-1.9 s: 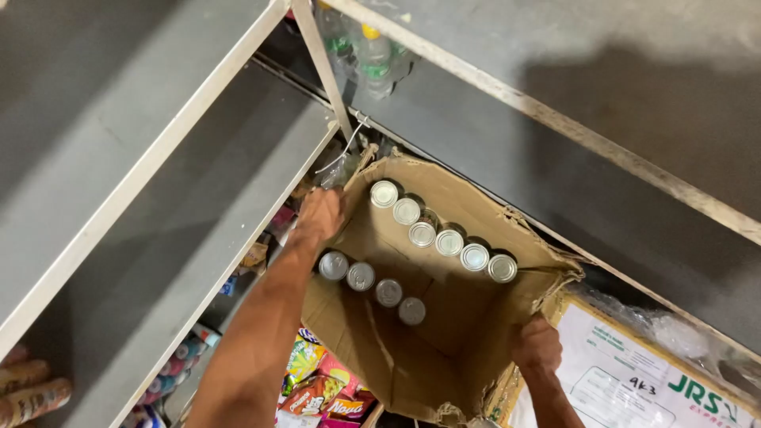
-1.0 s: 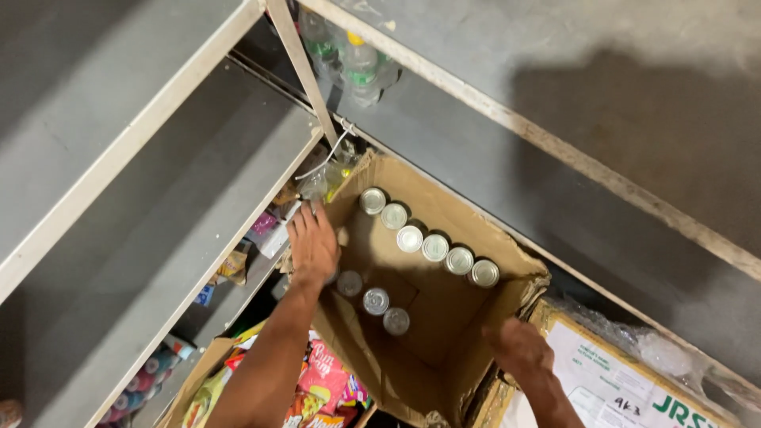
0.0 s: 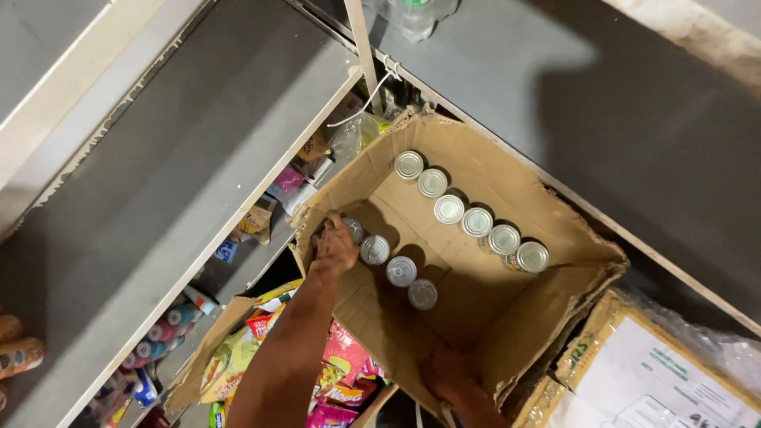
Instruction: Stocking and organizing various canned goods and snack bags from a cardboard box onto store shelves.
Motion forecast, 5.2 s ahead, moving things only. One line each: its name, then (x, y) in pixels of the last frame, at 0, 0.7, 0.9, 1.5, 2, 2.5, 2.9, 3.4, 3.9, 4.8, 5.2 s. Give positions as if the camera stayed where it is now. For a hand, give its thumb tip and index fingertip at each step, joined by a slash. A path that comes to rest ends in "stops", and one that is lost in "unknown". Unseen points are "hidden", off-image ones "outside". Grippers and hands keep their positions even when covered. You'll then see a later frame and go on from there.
can with silver pull-tab lid: (401, 271) (401, 271) (401, 271) (362, 291) (367, 289) (336, 292) (339, 290) (354, 272) stops
can with silver pull-tab lid: (422, 294) (414, 315) (407, 323) (351, 338) (361, 331) (331, 325) (345, 320) (376, 296) stops
left hand: (356, 248)/(328, 210) (366, 286)/(358, 234) (393, 271)/(392, 258) (300, 328)/(308, 302) (332, 314)/(343, 295) (328, 301)/(344, 279) (334, 301)/(365, 288) (272, 366)/(239, 368) (413, 213)/(421, 212) (380, 246)/(389, 229) (391, 271)/(392, 244)
right hand: (429, 368)/(443, 353) (399, 320)/(426, 282) (393, 327)/(425, 284) (367, 291)/(382, 270) (373, 293)/(373, 271) (357, 294)/(356, 267) (360, 288)/(363, 269) (421, 251)/(430, 247) (470, 264)/(501, 217) (451, 264)/(465, 239) (435, 295)/(444, 279)

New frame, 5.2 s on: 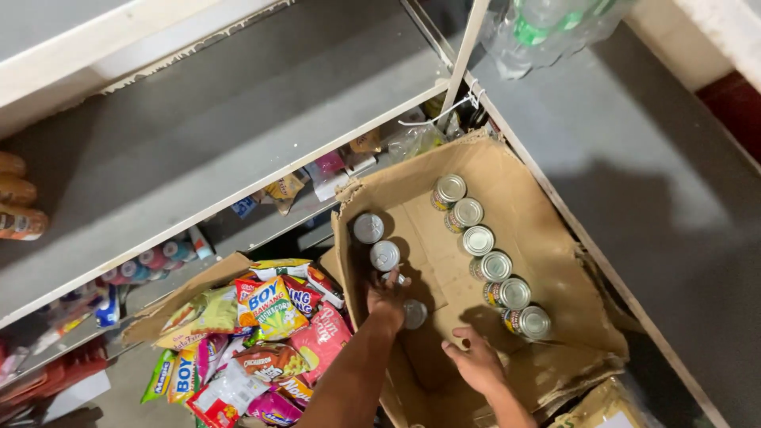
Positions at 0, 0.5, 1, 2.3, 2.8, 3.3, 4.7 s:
left hand: (400, 305)/(408, 280) (413, 368)/(416, 359) (281, 369)/(284, 377) unknown
right hand: (446, 342)/(456, 331) (443, 359)/(445, 352) (358, 331)/(358, 321) unknown

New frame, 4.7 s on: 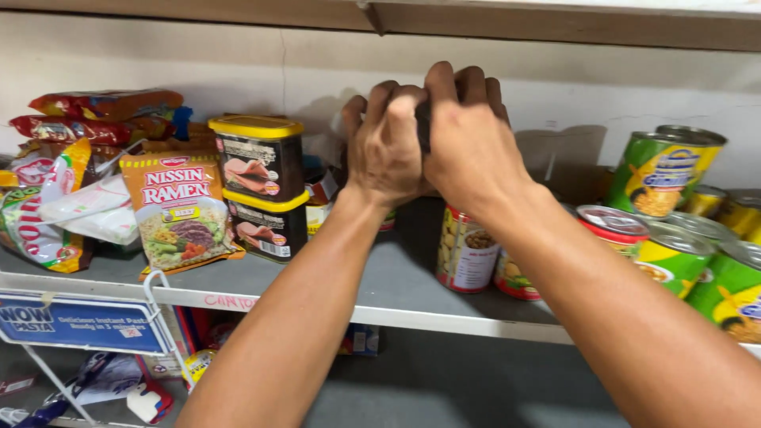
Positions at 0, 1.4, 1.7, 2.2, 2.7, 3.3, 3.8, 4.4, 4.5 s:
red Uni-Pak squid can: (423, 128) hidden hidden hidden hidden hidden outside outside outside

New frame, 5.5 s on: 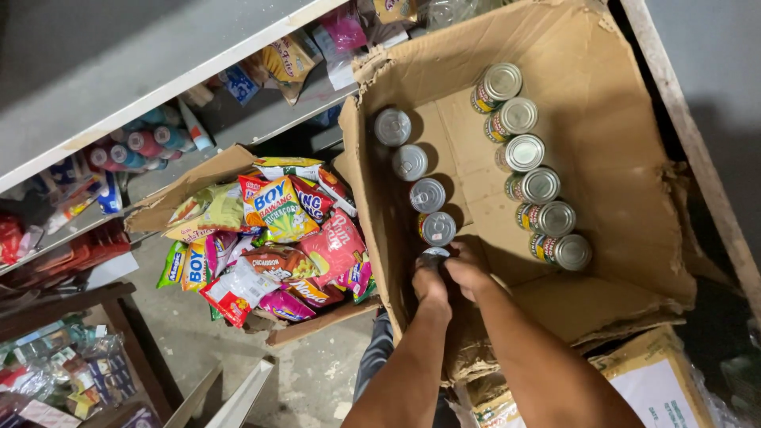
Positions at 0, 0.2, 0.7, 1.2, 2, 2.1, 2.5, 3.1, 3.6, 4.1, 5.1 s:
cardboard box of snack bags: (271, 241) (271, 241) (271, 241) (271, 241) (271, 241) (271, 241) (253, 233) (264, 223) (274, 225) (252, 232) (153, 279)
red Uni-Pak squid can: (434, 259) (435, 255) hidden hidden (449, 247) stops
left hand: (421, 254)/(436, 256) (433, 258)/(416, 262) (437, 239)/(421, 238) (473, 261)/(433, 229) (319, 276)/(317, 267) (280, 288)/(276, 280) (217, 286)/(204, 275) (218, 265)/(213, 266) (233, 273)/(226, 278) (213, 284)/(216, 289) (117, 344)/(117, 345)
right hand: (447, 263)/(450, 241) (440, 258)/(450, 236) (438, 240)/(451, 222) (454, 238)/(452, 239) (344, 259)/(344, 251) (322, 261)/(324, 249) (331, 225)/(351, 201) (319, 224)/(336, 198) (358, 214)/(364, 194) (340, 222)/(339, 201) (276, 254)/(300, 226)

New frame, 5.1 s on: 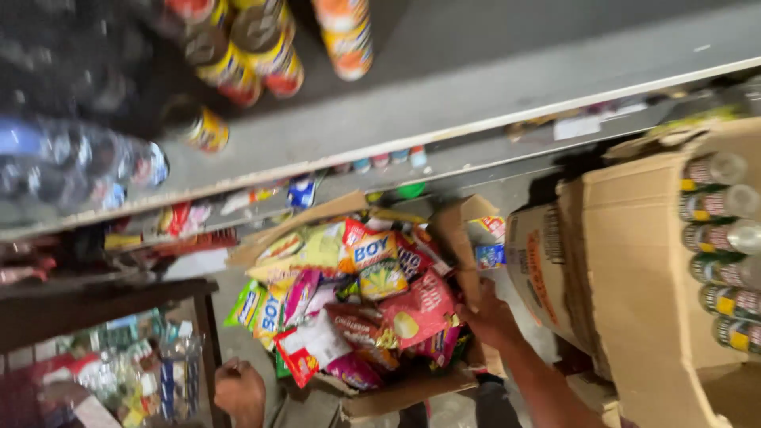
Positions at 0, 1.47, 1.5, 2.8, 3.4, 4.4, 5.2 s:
large open cardboard box: (684, 279) (678, 281) (677, 282) (677, 300) (692, 304) (746, 276) outside
cardboard box of snack bags: (363, 303) (456, 324) stops
left hand: (239, 362)/(236, 363) (723, 141)/(713, 135) (718, 144)/(708, 138) (605, 213)/(581, 210) (648, 214)/(630, 190) (603, 293)/(585, 286) (630, 320)/(605, 294)
right hand: (461, 303)/(486, 278) outside outside outside outside outside outside/(752, 405)

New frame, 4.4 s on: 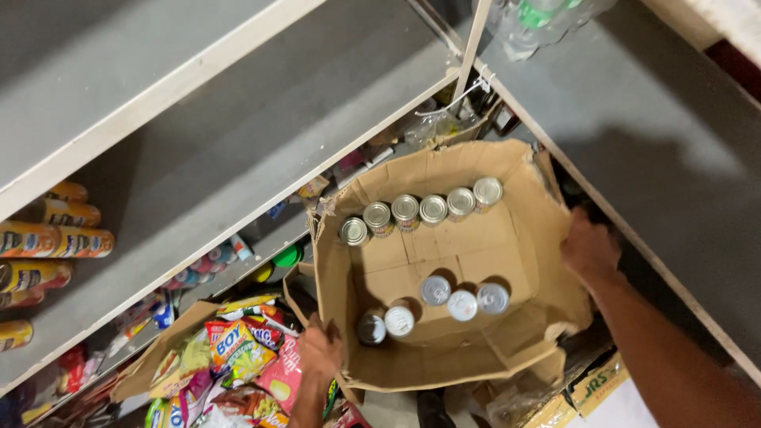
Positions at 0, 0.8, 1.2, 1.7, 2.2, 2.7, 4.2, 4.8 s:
large open cardboard box: (446, 267) (449, 270) (452, 271) (467, 279) stops
red Uni-Pak squid can: (492, 297) (492, 297) (492, 297) (492, 297) (492, 297) (492, 297) (513, 296) (517, 303)
can with silver pull-tab lid: (371, 328) (371, 328) (371, 328) (371, 328) (405, 354) (414, 350) (410, 373) (410, 373)
can with silver pull-tab lid: (398, 320) (398, 320) (398, 320) (398, 320) (443, 342) (449, 337) (438, 353) (438, 353)
can with silver pull-tab lid: (435, 289) (435, 289) (435, 289) (435, 289) (457, 306) (466, 312) (469, 328) (469, 339)
can with silver pull-tab lid: (461, 304) (461, 304) (461, 304) (461, 304) (486, 306) (502, 297) (492, 314) (492, 314)
left hand: (332, 323)/(326, 320) (353, 337)/(343, 320) (366, 345)/(358, 333) (380, 342)/(341, 326) (448, 354)/(426, 318) (457, 355)/(436, 319) (491, 358)/(482, 296) (457, 331)/(443, 309)
right hand: (567, 239)/(576, 221) (494, 395)/(466, 364) (504, 364)/(490, 358) (516, 357)/(490, 337) (472, 328)/(458, 280) (477, 329)/(454, 296) (524, 304)/(504, 281) (523, 304)/(511, 280)

